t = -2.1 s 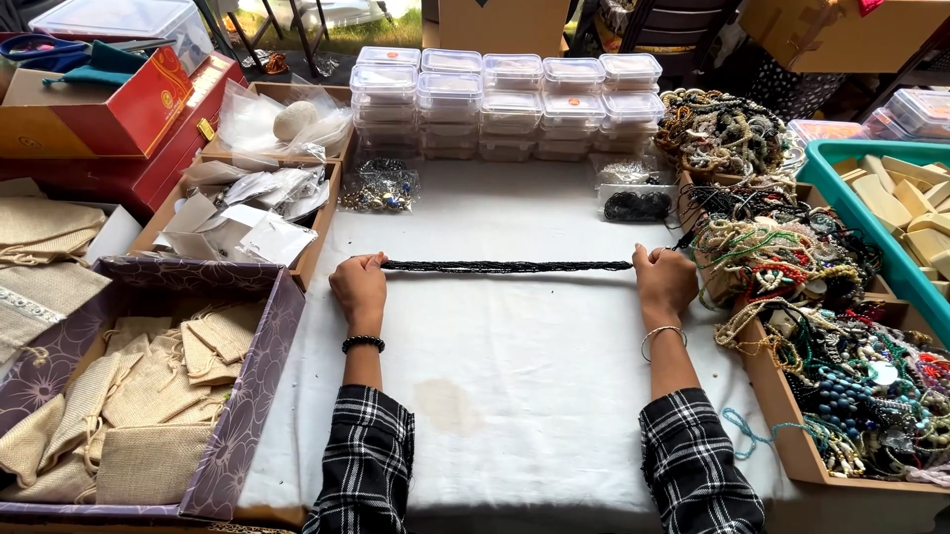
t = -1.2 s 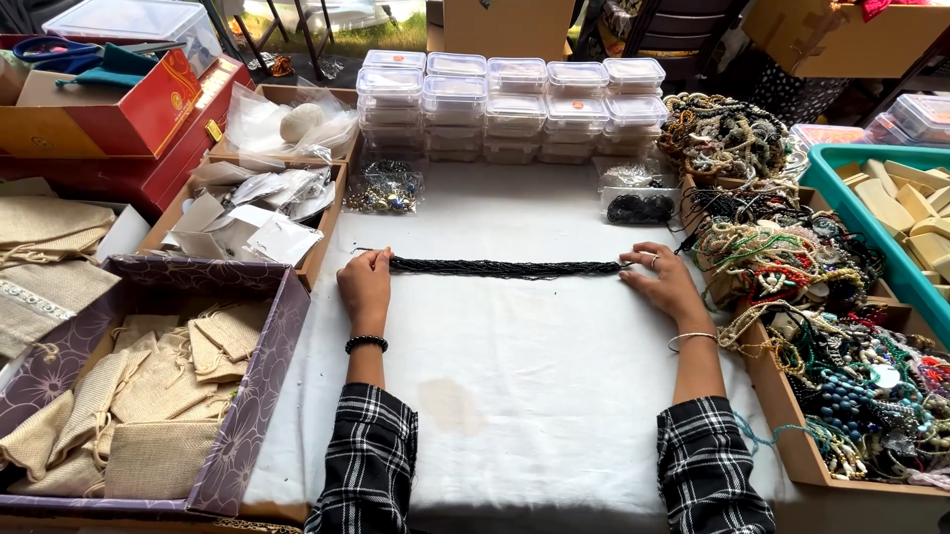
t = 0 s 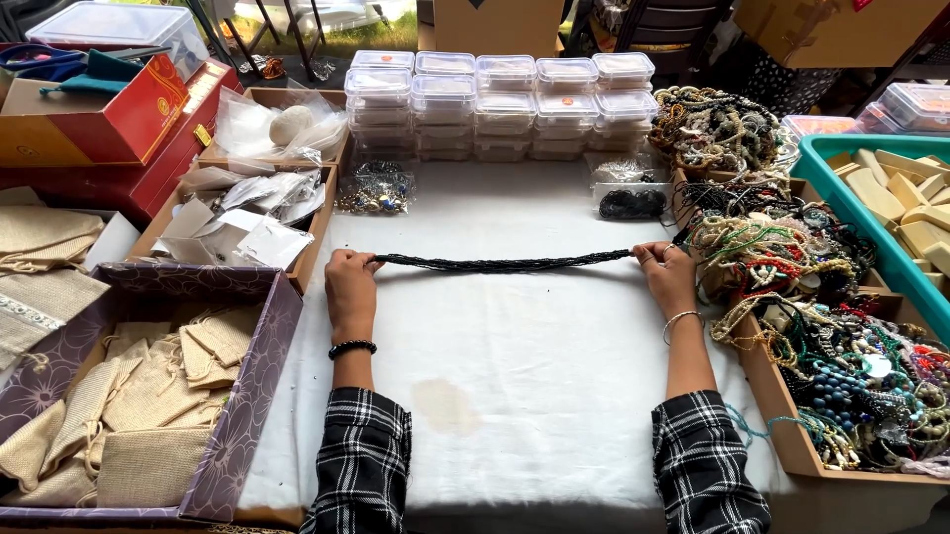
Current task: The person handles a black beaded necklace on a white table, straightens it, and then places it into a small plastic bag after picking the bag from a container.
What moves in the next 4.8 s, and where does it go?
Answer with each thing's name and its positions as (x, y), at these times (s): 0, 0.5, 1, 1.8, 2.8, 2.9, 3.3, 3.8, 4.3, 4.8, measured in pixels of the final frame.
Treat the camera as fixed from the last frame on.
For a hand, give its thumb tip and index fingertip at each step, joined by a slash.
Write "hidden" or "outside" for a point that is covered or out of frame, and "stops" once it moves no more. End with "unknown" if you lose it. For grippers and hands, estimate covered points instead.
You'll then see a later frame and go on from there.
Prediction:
black multi-strand beaded necklace: (503, 266) (500, 257) (505, 262) (512, 266) (513, 256) (513, 252) (513, 252) (520, 250) (516, 260) (515, 260)
left hand: (374, 261)/(373, 255) (344, 236)/(356, 235) (377, 254)/(377, 244) (383, 235)/(398, 219) (367, 239)/(382, 239) (352, 239)/(373, 231) (430, 262)/(425, 231) (422, 258)/(413, 225) (406, 250)/(386, 246) (409, 258)/(402, 264)
right hand: (635, 246)/(635, 250) (626, 252)/(628, 254) (635, 248)/(637, 251) (635, 250)/(636, 252) (629, 250)/(629, 256) (632, 249)/(631, 256) (613, 274)/(616, 251) (622, 270)/(622, 243) stops

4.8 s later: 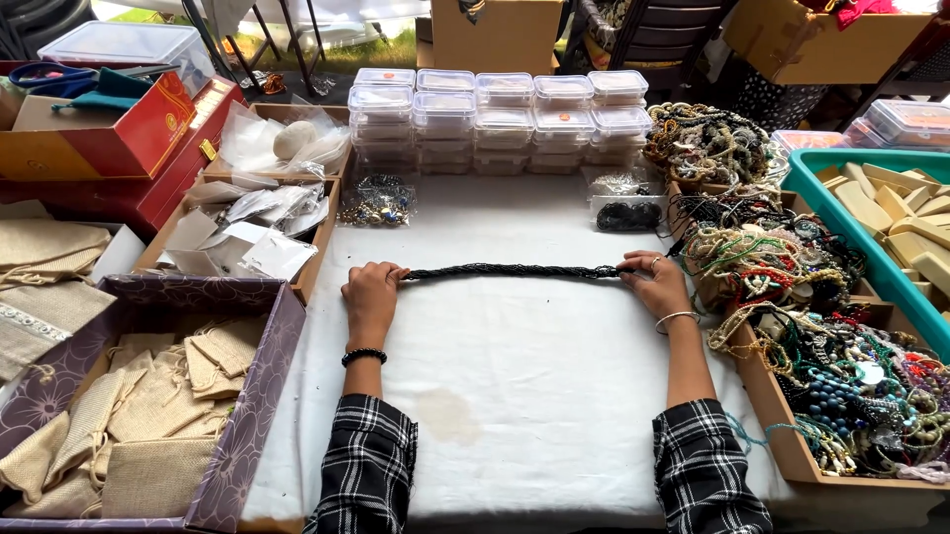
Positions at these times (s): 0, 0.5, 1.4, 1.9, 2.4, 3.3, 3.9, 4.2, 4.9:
black multi-strand beaded necklace: (511, 270) (516, 283) (508, 282) stops
left hand: (406, 269)/(399, 275) (420, 285)/(399, 273) (394, 270)/(380, 296) (405, 303)/(391, 291) (380, 262)/(377, 296) (393, 269)/(369, 288) (396, 278)/(387, 296) (396, 271)/(377, 282) (399, 284)/(389, 286)
right hand: (620, 279)/(618, 266) (620, 282)/(611, 267) (639, 285)/(615, 277) (618, 288)/(615, 273) (620, 291)/(616, 273) (641, 281)/(611, 270) (628, 287)/(612, 275) (627, 278)/(617, 266) (623, 279)/(617, 266)

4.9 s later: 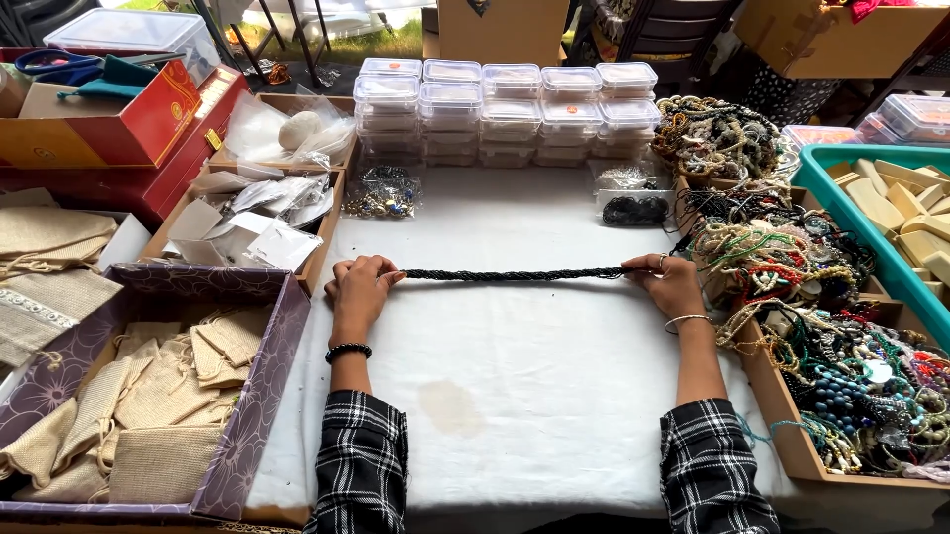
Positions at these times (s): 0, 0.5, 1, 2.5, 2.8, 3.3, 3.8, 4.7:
left hand: (405, 275)/(395, 277) (396, 267)/(388, 269) (395, 271)/(386, 269) (389, 269)/(379, 267) (385, 272)/(380, 268) (494, 283)/(486, 251) (411, 267)/(396, 251) (509, 298)/(507, 274)
right hand: (632, 273)/(626, 260) (635, 262)/(634, 248) (652, 259)/(635, 247) (653, 245)/(661, 239) (662, 246)/(679, 224) (514, 294)/(518, 254) (613, 281)/(614, 261) (517, 312)/(521, 265)

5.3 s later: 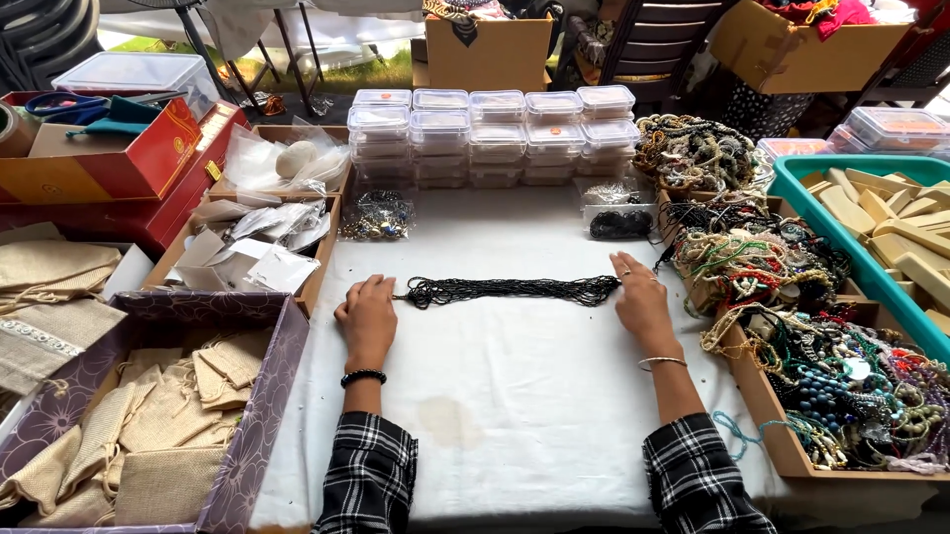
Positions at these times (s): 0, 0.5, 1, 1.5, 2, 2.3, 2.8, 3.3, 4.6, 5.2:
left hand: (391, 292)/(393, 272) (409, 305)/(409, 296) (441, 300)/(433, 295) (419, 294)/(420, 293) (382, 288)/(386, 288) (379, 289)/(380, 289) (472, 308)/(482, 303) (413, 293)/(410, 291) (442, 298)/(447, 296) (493, 319)/(495, 311)
right hand: (626, 294)/(612, 249) (620, 290)/(624, 281) (573, 291)/(573, 291) (578, 294)/(581, 289) (608, 286)/(609, 284) (611, 284)/(615, 281) (550, 306)/(548, 301) (590, 290)/(594, 283) (576, 287)/(576, 286) (531, 312)/(523, 306)

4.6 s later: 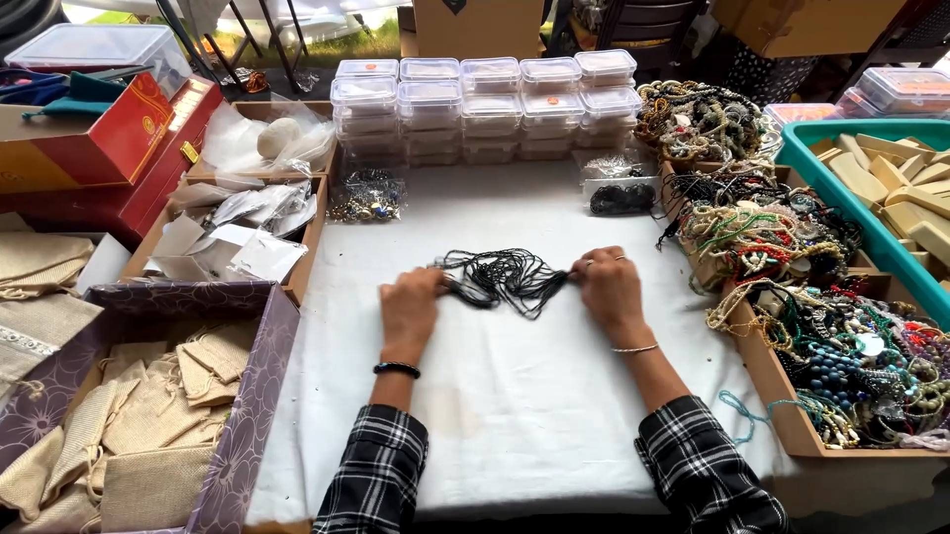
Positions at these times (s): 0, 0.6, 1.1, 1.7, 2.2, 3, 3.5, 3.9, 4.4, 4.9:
black multi-strand beaded necklace: (503, 279) (499, 283) (505, 277) (501, 278) (514, 284) (515, 291) (511, 291) (521, 295) (525, 285) (525, 286)
left hand: (436, 284)/(442, 282) (489, 305)/(491, 296) (373, 283)/(373, 285) (469, 296)/(472, 268) (507, 321)/(509, 273) (509, 328)/(505, 310) (515, 317)/(502, 305) (452, 291)/(461, 290) (399, 273)/(406, 271) (479, 301)/(478, 275)
right hand: (574, 269)/(574, 268) (528, 297)/(520, 290) (639, 270)/(638, 270) (524, 304)/(520, 289) (538, 297)/(532, 284) (522, 334)/(521, 318) (545, 301)/(542, 291) (632, 282)/(615, 279) (602, 260)/(598, 250) (585, 311)/(595, 302)

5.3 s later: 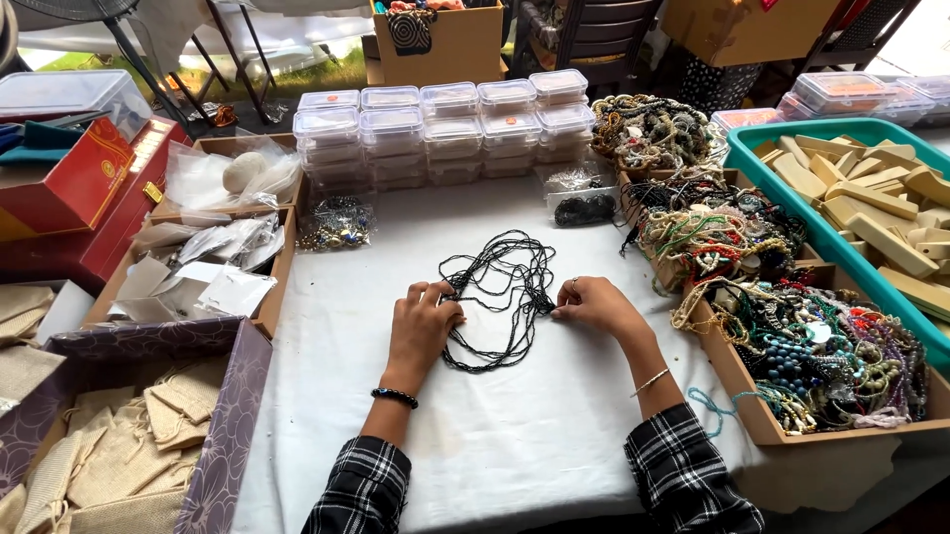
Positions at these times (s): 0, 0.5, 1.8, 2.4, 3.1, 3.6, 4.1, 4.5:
black multi-strand beaded necklace: (497, 298) (472, 296) (475, 295) (477, 295) (463, 298) (464, 300) (460, 284) (468, 286)
left hand: (463, 317)/(457, 315) (316, 281)/(325, 286) (446, 314)/(445, 303) (464, 320)/(452, 288) (333, 316)/(335, 297) (426, 318)/(433, 311) (359, 303)/(360, 296) (349, 301)/(346, 295)
right hand: (552, 316)/(563, 309) (598, 268)/(606, 276) (527, 300)/(524, 295) (507, 311)/(510, 271) (575, 287)/(579, 275) (494, 319)/(493, 313) (559, 278)/(562, 280) (579, 268)/(584, 270)

